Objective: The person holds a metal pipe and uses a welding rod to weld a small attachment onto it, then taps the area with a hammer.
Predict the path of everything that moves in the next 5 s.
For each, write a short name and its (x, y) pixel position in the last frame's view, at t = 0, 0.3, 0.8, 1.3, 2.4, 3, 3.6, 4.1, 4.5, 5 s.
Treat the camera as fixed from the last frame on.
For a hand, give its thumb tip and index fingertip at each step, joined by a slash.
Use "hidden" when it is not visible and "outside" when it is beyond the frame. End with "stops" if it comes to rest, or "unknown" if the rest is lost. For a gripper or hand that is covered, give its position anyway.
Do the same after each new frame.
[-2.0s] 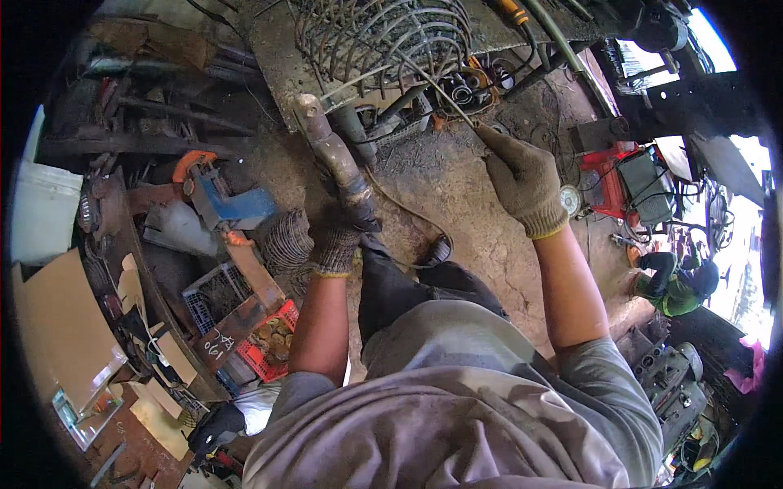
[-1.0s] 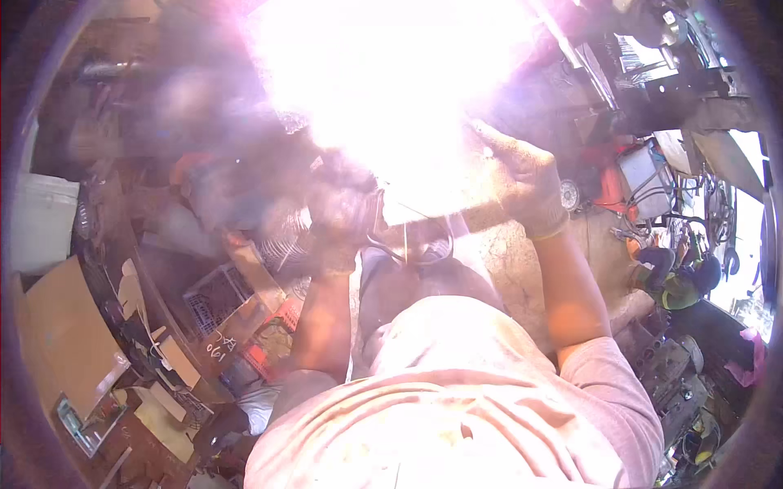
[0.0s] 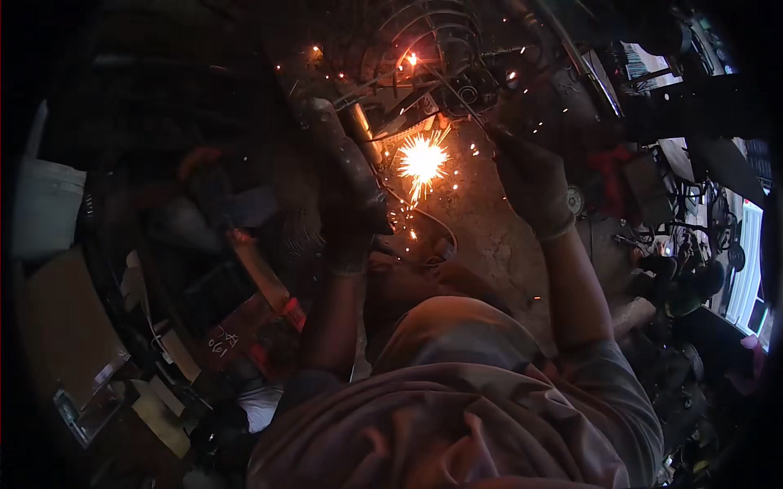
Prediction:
welding electrode holder: (345, 156) (349, 146) hidden hidden (377, 147) (374, 146) (355, 160) (360, 164) (351, 166) (318, 186)
thin metal rod: (455, 97) (454, 95) hidden hidden (458, 98) (460, 101) (459, 103) (459, 99) (456, 97) (475, 107)
left hand: (363, 168)/(353, 145) (360, 172)/(359, 156) (371, 175)/(360, 165) (371, 182)/(358, 167) (384, 175)/(362, 155) (376, 178)/(363, 164) (345, 185)/(329, 175) (374, 179)/(355, 171) (371, 186)/(350, 177) (338, 205)/(341, 197)
right hand: (502, 156)/(491, 128) (502, 157)/(493, 131) (506, 161)/(496, 138) (497, 152)/(491, 126) (502, 157)/(493, 130) (502, 158)/(492, 127) (501, 159)/(488, 131) (500, 157)/(490, 125) (498, 154)/(489, 127) (529, 175)/(519, 142)

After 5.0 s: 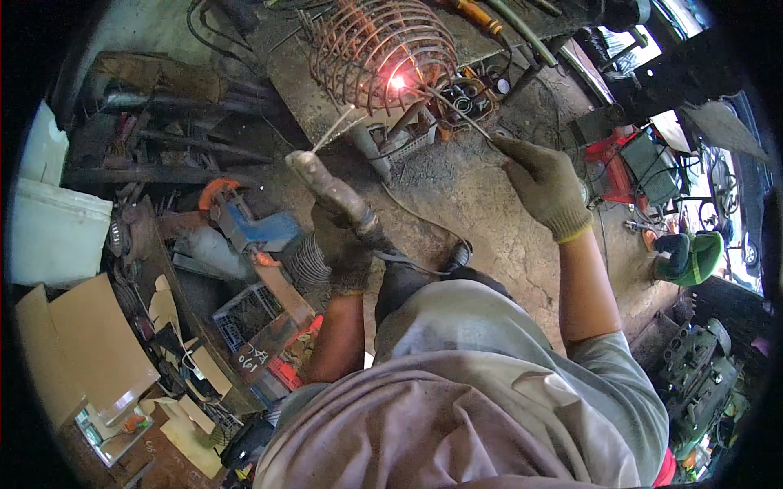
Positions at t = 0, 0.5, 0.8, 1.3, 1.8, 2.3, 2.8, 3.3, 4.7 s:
welding electrode holder: (336, 196) (275, 188) (268, 176) (321, 134) (635, 15) hidden (661, 17) (661, 20) (644, 35)
thin metal rod: (459, 112) (546, 82) (553, 30) hidden hidden hidden hidden hidden hidden
left hand: (355, 210)/(357, 204) (324, 199)/(303, 187) (286, 190)/(291, 170) (341, 160)/(332, 144) (621, 53)/(575, 32) (646, 102)/(636, 66) (472, 158)/(453, 139) (439, 182)/(424, 171) (337, 35)/(317, 25)
right hand: (513, 163)/(501, 136) (558, 136)/(559, 120) (566, 63)/(568, 49) (542, 35)/(538, 22) (570, 117)/(562, 90) (654, 76)/(654, 77) (633, 26)/(638, 35) (624, 35)/(651, 40) (528, 47)/(533, 40)

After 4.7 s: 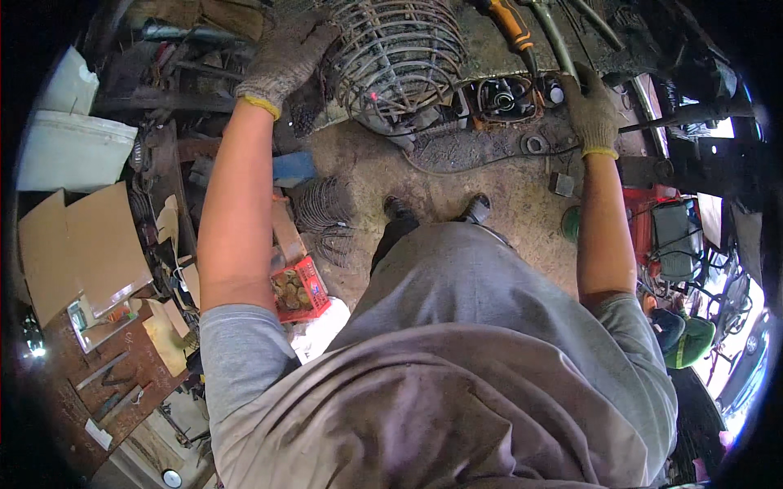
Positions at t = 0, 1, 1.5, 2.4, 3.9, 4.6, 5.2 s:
left hand: (332, 28)/(322, 10) (346, 224)/(348, 226) (351, 251)/(347, 251) (330, 222)/(330, 214) outside outside outside
right hand: (565, 73)/(580, 66) (547, 142)/(552, 136) (501, 248)/(503, 254) (472, 218)/(471, 217) (410, 238)/(407, 243) (349, 212)/(351, 214) (344, 204)/(348, 206)

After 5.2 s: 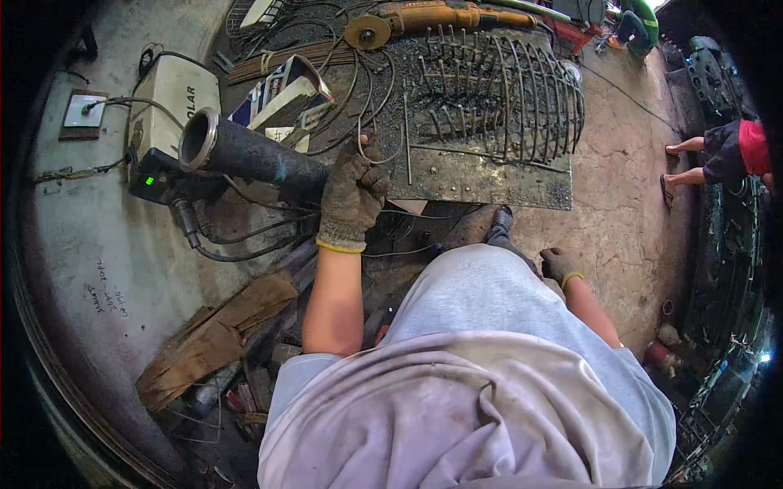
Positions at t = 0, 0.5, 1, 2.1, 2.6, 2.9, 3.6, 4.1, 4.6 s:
wire bent into a small loop: (380, 132) (386, 147) (392, 164) (364, 117) stops
long curved wire: (398, 253) (398, 253) hidden hidden hidden hidden hidden (339, 221) (350, 214)
left hand: (363, 157)/(364, 138) (395, 152)/(391, 151) (407, 166)/(408, 167) (342, 192)/(323, 182) (233, 136)/(224, 123) (290, 110)/(291, 101) (233, 82)/(231, 80) (248, 213)/(252, 205) (315, 204)/(319, 206)
right hand: (541, 257)/(540, 256) (538, 265)/(539, 259) (535, 259)/(534, 259) (545, 249)/(544, 248) (531, 244)/(530, 245) (517, 270)/(517, 266) (516, 268)/(518, 264) (467, 228)/(464, 222) (384, 214)/(383, 205)

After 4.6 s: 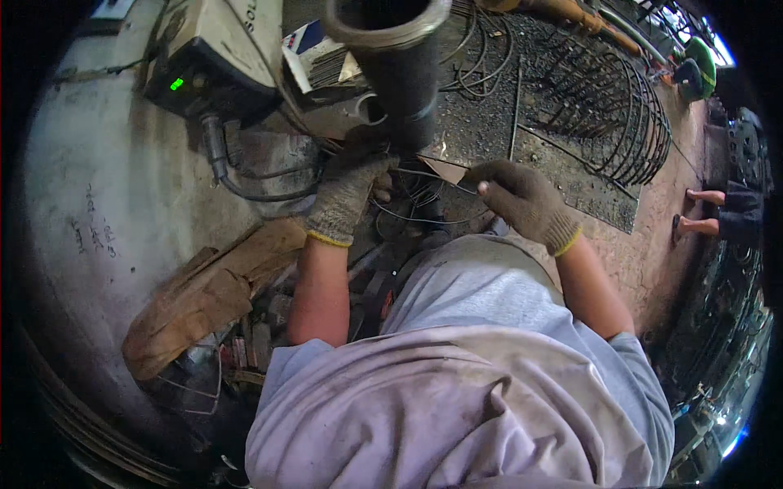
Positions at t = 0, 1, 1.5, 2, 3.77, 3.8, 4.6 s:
long curved wire: (434, 177) hidden hidden (449, 178) hidden hidden (467, 219)
left hand: (391, 156)/(391, 158) (381, 193)/(378, 170) (373, 191)/(365, 182) (385, 167)/(384, 181) (400, 177)/(406, 170) (402, 176)/(409, 168) (428, 203)/(425, 187)
right hand: (482, 190)/(474, 178) (384, 117)/(395, 120) (429, 109)/(429, 107) (519, 204)/(517, 181) (399, 197)/(438, 116) (397, 198)/(436, 117) (439, 182)/(420, 112)

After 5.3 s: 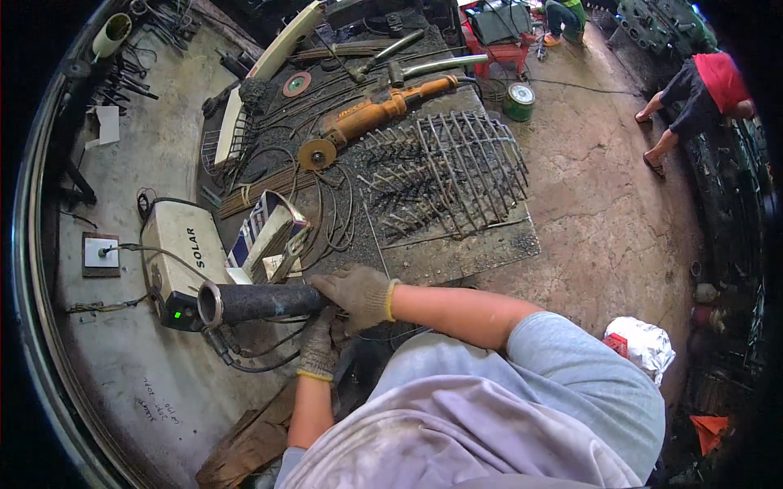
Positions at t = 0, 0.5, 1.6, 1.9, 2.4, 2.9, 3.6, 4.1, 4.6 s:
long curved wire: (394, 331) (390, 332) (393, 326) (393, 324) (408, 323) (411, 328) (414, 329) (405, 327) (400, 321)
black grinder power cord: hidden hidden (471, 96) (407, 27) (447, 14) (478, 15) (485, 85) (478, 94) hidden
left hand: (333, 305)/(336, 302) (336, 306)/(341, 313) (324, 317)/(329, 324) (320, 318)/(330, 328) (321, 317)/(325, 323) (322, 316)/(325, 326) (322, 313)/(326, 322) (320, 318)/(325, 322) (330, 311)/(334, 313)
right hand: (348, 326)/(316, 278) (502, 136)/(483, 128) (416, 51)/(414, 49) (431, 31)/(420, 38) (484, 25)/(471, 36) (524, 31)/(505, 44) (487, 89)/(483, 85) (525, 78)/(522, 79) (564, 197)/(559, 197)

